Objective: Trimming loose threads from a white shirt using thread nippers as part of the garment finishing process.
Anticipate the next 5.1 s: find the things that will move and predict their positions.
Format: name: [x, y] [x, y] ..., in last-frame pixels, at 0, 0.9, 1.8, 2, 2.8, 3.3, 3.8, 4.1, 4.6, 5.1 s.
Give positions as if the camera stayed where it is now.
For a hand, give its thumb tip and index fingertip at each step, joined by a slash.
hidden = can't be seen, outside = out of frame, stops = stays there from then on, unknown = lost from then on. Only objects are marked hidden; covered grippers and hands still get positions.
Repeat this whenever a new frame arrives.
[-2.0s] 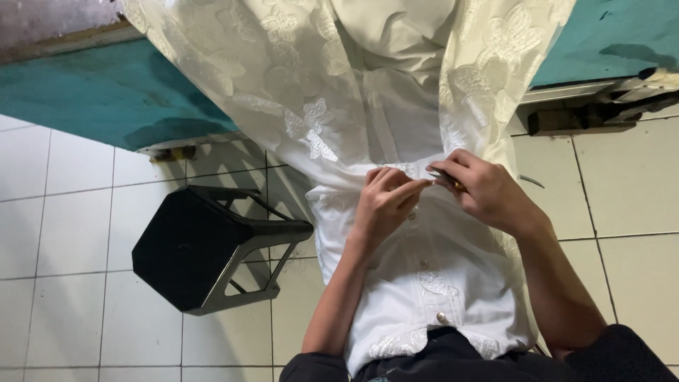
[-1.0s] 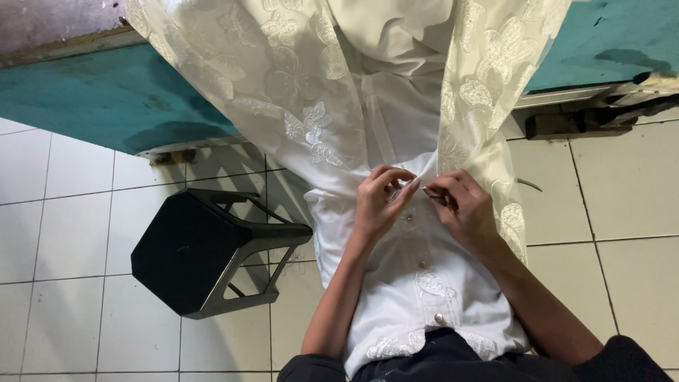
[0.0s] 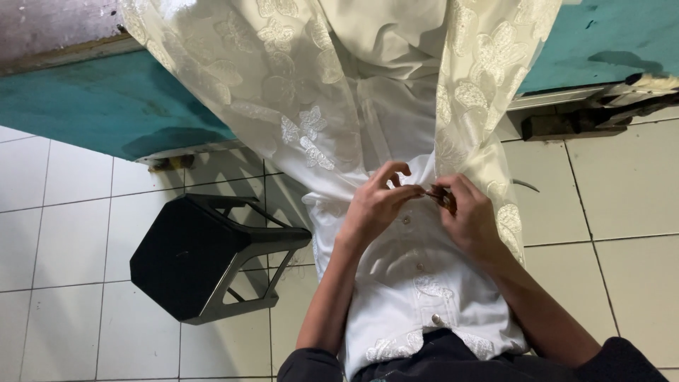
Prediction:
white buttoned garment with cream lace overlay: [397, 147] [398, 147] [397, 147] [397, 147] [396, 146] [394, 145] [394, 146] [395, 147] [393, 146] [394, 130]
dark metal thread nippers: [439, 195] [421, 199] [425, 186] [431, 181] [422, 188] [401, 198] [407, 195] [432, 180] [449, 179] [457, 151]
left hand: [415, 191]/[420, 189] [402, 182]/[398, 183] [382, 176]/[384, 176] [376, 179]/[381, 167] [387, 187]/[384, 188] [385, 186]/[380, 188] [378, 182]/[376, 186] [358, 181]/[360, 186] [386, 201]/[375, 186] [360, 150]/[357, 154]
right hand: [438, 196]/[436, 188] [419, 213]/[422, 193] [414, 198]/[421, 188] [417, 191]/[425, 181] [411, 203]/[415, 191] [397, 215]/[407, 209] [398, 206]/[407, 210] [418, 195]/[431, 189] [455, 185]/[444, 172] [436, 140]/[437, 143]

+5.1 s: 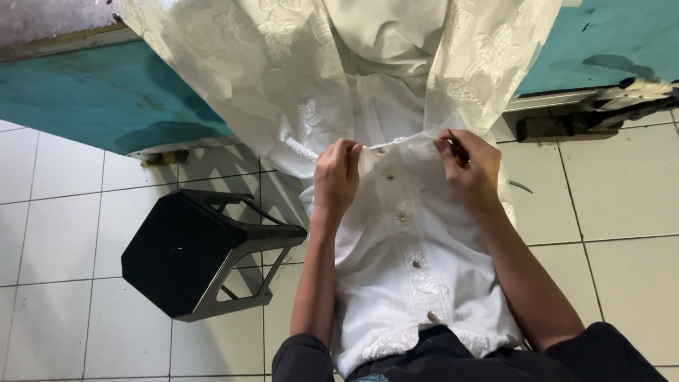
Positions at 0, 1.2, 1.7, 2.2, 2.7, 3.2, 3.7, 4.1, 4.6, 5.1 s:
white buttoned garment with cream lace overlay: [395, 127] [386, 135] [388, 136] [392, 136] [393, 136] [381, 136] [379, 137] [379, 135] [377, 135] [372, 136]
dark metal thread nippers: [457, 150] [408, 126] [412, 131] [420, 127] [416, 127] [397, 138] [386, 138] [396, 128] [393, 129] [368, 104]
left hand: [360, 147]/[357, 151] [396, 146]/[391, 130] [381, 127]/[377, 127] [386, 152]/[387, 137] [385, 139]/[386, 142] [362, 121]/[362, 121] [364, 126]/[365, 123] [373, 105]/[367, 86] [363, 94]/[360, 92] [353, 93]/[350, 94]
right hand: [436, 139]/[438, 141] [391, 128]/[398, 133] [397, 133]/[405, 128] [406, 130]/[414, 128] [400, 133]/[408, 129] [383, 151]/[394, 132] [379, 143]/[388, 141] [383, 136]/[395, 132] [383, 139]/[394, 134] [367, 114]/[379, 113]

